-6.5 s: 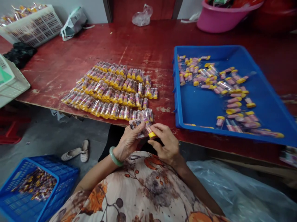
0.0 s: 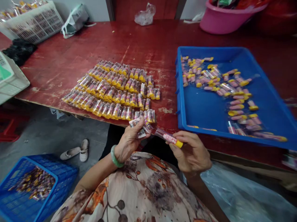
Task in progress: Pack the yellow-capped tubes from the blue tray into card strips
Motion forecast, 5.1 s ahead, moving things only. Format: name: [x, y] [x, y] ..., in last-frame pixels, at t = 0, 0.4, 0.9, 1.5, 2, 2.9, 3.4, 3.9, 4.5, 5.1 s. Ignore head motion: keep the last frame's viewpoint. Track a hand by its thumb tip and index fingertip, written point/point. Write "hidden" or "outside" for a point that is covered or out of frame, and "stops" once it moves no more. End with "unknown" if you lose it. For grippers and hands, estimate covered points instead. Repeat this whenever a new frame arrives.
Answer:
stack of printed card sleeves: [137, 125] [139, 127] [139, 128] [142, 129] [145, 133] hidden hidden [110, 145] [117, 127] [126, 128]
yellow-capped tube: [169, 138] [165, 138] [157, 137] [154, 131] [158, 134] hidden hidden [117, 138] [129, 124] [138, 125]
left hand: [145, 118]/[145, 120] [146, 119]/[146, 123] [150, 126]/[148, 125] [153, 128]/[153, 126] [160, 135]/[157, 134] unknown
right hand: [170, 143]/[176, 138] [167, 144]/[171, 139] [155, 145]/[162, 142] [158, 141]/[159, 130] [163, 141]/[161, 139] unknown

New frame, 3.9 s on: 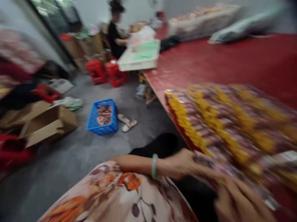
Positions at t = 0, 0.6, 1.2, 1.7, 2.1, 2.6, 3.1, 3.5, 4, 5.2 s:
stack of printed card sleeves: [204, 162] [227, 158] [245, 174] [248, 184] [234, 121] [252, 112] [274, 197] outside [273, 197] [256, 181]
yellow-capped tube: [226, 171] [248, 174] [271, 194] [275, 204] hidden hidden hidden hidden hidden hidden
left hand: [228, 168]/[221, 162] [256, 177]/[249, 178] [280, 206]/[273, 196] outside/[274, 207] [246, 138]/[227, 133] [267, 126]/[247, 120] outside outside outside/[296, 218] outside/[277, 199]

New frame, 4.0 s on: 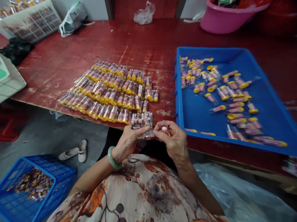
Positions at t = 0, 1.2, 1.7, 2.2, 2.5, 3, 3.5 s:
stack of printed card sleeves: [141, 126] [130, 128] [126, 135] [119, 135] [125, 136] [133, 138] [135, 140]
yellow-capped tube: [165, 130] [151, 147] [143, 149] [135, 146] [136, 134] [143, 136] [146, 140]
left hand: [152, 127]/[151, 125] [142, 130]/[141, 125] [135, 141]/[136, 131] [126, 140]/[129, 131] [140, 142]/[139, 136] [145, 141]/[146, 141] [149, 148]/[149, 144]
right hand: [156, 132]/[159, 126] [146, 145]/[150, 139] unknown

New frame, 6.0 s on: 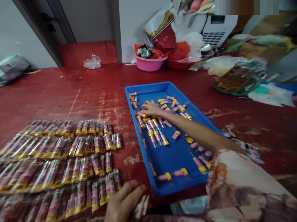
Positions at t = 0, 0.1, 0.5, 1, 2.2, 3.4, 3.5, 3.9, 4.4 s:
stack of printed card sleeves: [142, 207] [163, 206] [168, 207] [153, 207] [154, 208] outside outside outside outside
yellow-capped tube: hidden hidden hidden hidden hidden [134, 216] [135, 216] [140, 211] outside
blue plastic tray: [169, 133] [171, 134] [174, 138] [166, 137] [165, 141] [169, 190] stops
loose pile of yellow-capped tubes: [162, 120] [167, 129] [174, 139] [168, 137] [170, 146] [172, 176] stops
left hand: [137, 203]/[142, 190] [156, 200]/[160, 185] [158, 201]/[160, 189] [140, 200]/[147, 192] [141, 204]/[151, 192] outside/[114, 212] outside/[111, 213] outside/[112, 208] outside/[107, 214]
right hand: [141, 112]/[142, 108] [144, 120]/[144, 116] [158, 109]/[159, 107] [160, 104]/[160, 100] [148, 123]/[146, 122] outside/[126, 206] outside/[127, 204] outside/[133, 201] outside/[128, 215]

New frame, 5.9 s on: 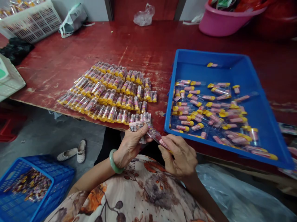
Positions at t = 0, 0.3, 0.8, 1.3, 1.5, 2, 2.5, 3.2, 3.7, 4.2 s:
stack of printed card sleeves: [138, 128] [138, 127] [137, 128] [142, 133] [143, 134] [115, 125] [89, 105] [113, 119] [108, 117] hidden
yellow-capped tube: [161, 141] [161, 144] [154, 138] [156, 135] [156, 135] [126, 125] [101, 108] [127, 121] [121, 115] hidden
left hand: [150, 124]/[147, 125] [150, 126]/[147, 125] [151, 130]/[149, 128] [157, 138]/[155, 134] [157, 139]/[155, 135] [131, 127]/[131, 128] [106, 111]/[99, 113] [129, 125]/[123, 128] [123, 119]/[117, 122] unknown
right hand: [161, 147]/[160, 138] [157, 147]/[159, 141] [159, 148]/[161, 137] [163, 143]/[160, 140] [162, 144]/[160, 140] [158, 145]/[158, 142] [168, 136]/[167, 136] [152, 139]/[150, 141] unknown

